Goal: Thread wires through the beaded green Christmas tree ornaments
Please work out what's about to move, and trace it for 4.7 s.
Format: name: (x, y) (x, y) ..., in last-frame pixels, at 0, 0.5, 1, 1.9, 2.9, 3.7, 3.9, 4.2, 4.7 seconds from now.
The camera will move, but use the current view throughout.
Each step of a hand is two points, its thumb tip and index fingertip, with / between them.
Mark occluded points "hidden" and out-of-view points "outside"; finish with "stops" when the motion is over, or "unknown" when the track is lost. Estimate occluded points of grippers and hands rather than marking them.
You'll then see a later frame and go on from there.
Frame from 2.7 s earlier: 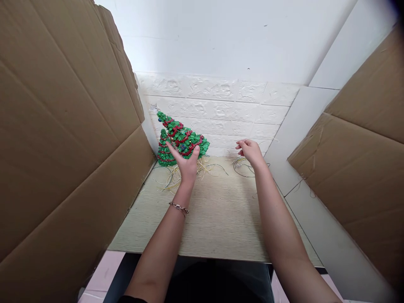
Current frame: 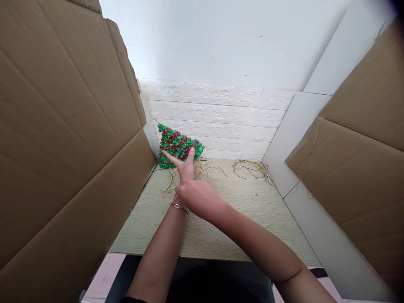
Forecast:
green beaded Christmas tree with star topper: (181, 146) (182, 145) (183, 145) (202, 146) (203, 147) (219, 145) (217, 145) (215, 146) (200, 145)
thin yellow wire: hidden hidden (226, 139) (223, 138) (219, 144) (235, 140) (232, 140) (232, 143) (237, 138)
right hand: (187, 193)/(182, 198) (187, 194)/(182, 196) (223, 133)/(221, 125) (219, 138)/(214, 140) (220, 140)/(215, 145) (233, 141)/(232, 141) (229, 143)/(229, 142) (230, 143)/(230, 143) (234, 132)/(231, 132)

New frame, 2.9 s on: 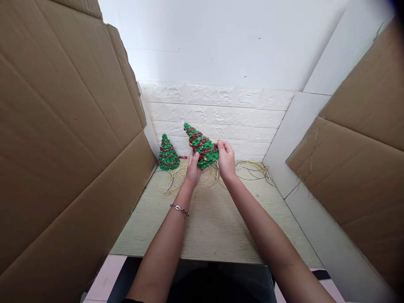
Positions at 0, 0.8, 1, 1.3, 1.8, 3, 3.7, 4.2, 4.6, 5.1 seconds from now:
green beaded Christmas tree with star topper: (203, 148) (219, 146) (217, 146) (215, 147) (200, 146) (194, 145) stops
thin yellow wire: (219, 145) (235, 141) (232, 141) (232, 144) (237, 139) (214, 150) (211, 151) (210, 151) (210, 153) (212, 150)
left hand: (199, 151)/(198, 144) (224, 170)/(210, 142) (225, 169)/(205, 142) (223, 167)/(204, 141) (211, 159)/(191, 142) (211, 156)/(180, 145) stops
right hand: (220, 142)/(215, 146) (233, 142)/(232, 142) (229, 144)/(229, 143) (230, 144)/(230, 144) (234, 133)/(231, 133) (213, 149)/(210, 149) (211, 151)/(210, 152) (210, 151)/(207, 151) (210, 154)/(208, 154) (212, 150)/(209, 149)

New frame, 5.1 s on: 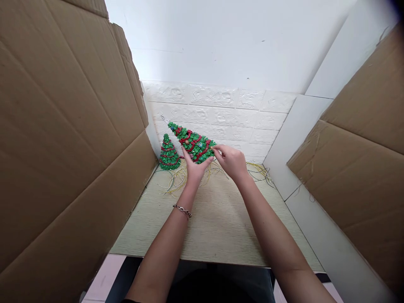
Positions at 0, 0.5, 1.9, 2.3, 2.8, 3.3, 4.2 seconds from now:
green beaded Christmas tree with star topper: (195, 145) (193, 146) (197, 146) (195, 147) (187, 148) (192, 148) (188, 146)
thin yellow wire: (214, 151) (213, 151) (216, 150) (215, 152) (215, 160) (217, 151) (217, 152)
left hand: (214, 156)/(182, 143) (213, 155)/(180, 145) (217, 157)/(183, 146) (216, 154)/(182, 147) (205, 152)/(175, 151) (212, 154)/(176, 148) (208, 152)/(172, 149)
right hand: (214, 150)/(211, 150) (213, 151)/(210, 150) (216, 152)/(212, 146) (212, 150)/(214, 146) (218, 160)/(219, 165) (221, 150)/(222, 157) (226, 154)/(222, 160)

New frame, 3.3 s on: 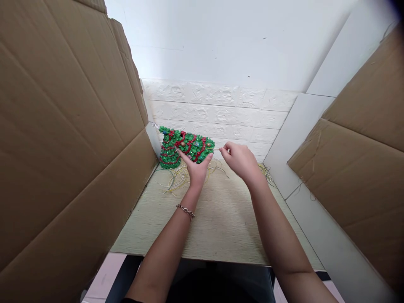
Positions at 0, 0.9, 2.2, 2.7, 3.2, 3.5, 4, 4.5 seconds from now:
green beaded Christmas tree with star topper: (193, 146) (188, 145) (194, 146) (194, 146) (196, 146) (195, 146) (202, 145) (209, 149)
thin yellow wire: (217, 150) (218, 151) (211, 151) (212, 152) (212, 161) (211, 160) (219, 157) (228, 153)
left hand: (212, 153)/(176, 147) (208, 151)/(172, 147) (215, 154)/(177, 145) (214, 153)/(179, 146) (214, 154)/(181, 147) (215, 155)/(179, 146) (222, 160)/(190, 140) (206, 152)/(205, 146)
right hand: (221, 149)/(222, 156) (227, 153)/(222, 158) (217, 153)/(213, 157) (214, 154)/(209, 152) (215, 162)/(208, 162) (214, 158)/(210, 161) (214, 154)/(224, 158) (230, 140)/(232, 151)

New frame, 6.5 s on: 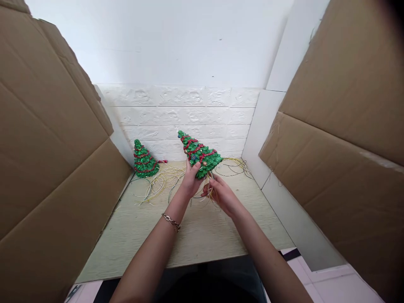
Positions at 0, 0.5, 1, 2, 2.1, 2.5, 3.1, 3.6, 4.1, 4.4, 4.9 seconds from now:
green beaded Christmas tree with star topper: (201, 157) (234, 164) (244, 166) (246, 170) (246, 170) (246, 169) (243, 174) stops
smaller green beaded Christmas tree without star: (144, 162) (144, 162) (144, 162) (144, 162) (144, 162) (144, 162) (144, 162) (146, 160) (153, 138) (188, 152) (206, 176)
left hand: (200, 162)/(197, 153) (243, 174)/(227, 158) (252, 178)/(233, 161) (252, 184)/(236, 163) (252, 184)/(235, 163) (252, 184)/(233, 162) (177, 148)/(155, 135) (156, 154)/(133, 149) (161, 137)/(145, 123) (196, 149)/(182, 135) (215, 174)/(203, 158)
right hand: (209, 178)/(207, 176) (235, 198)/(234, 195) (254, 207)/(253, 201) (248, 211)/(258, 203) (248, 211)/(258, 203) (248, 211)/(257, 203) (216, 236)/(225, 212) (198, 256)/(189, 246) (198, 257)/(188, 251) stops

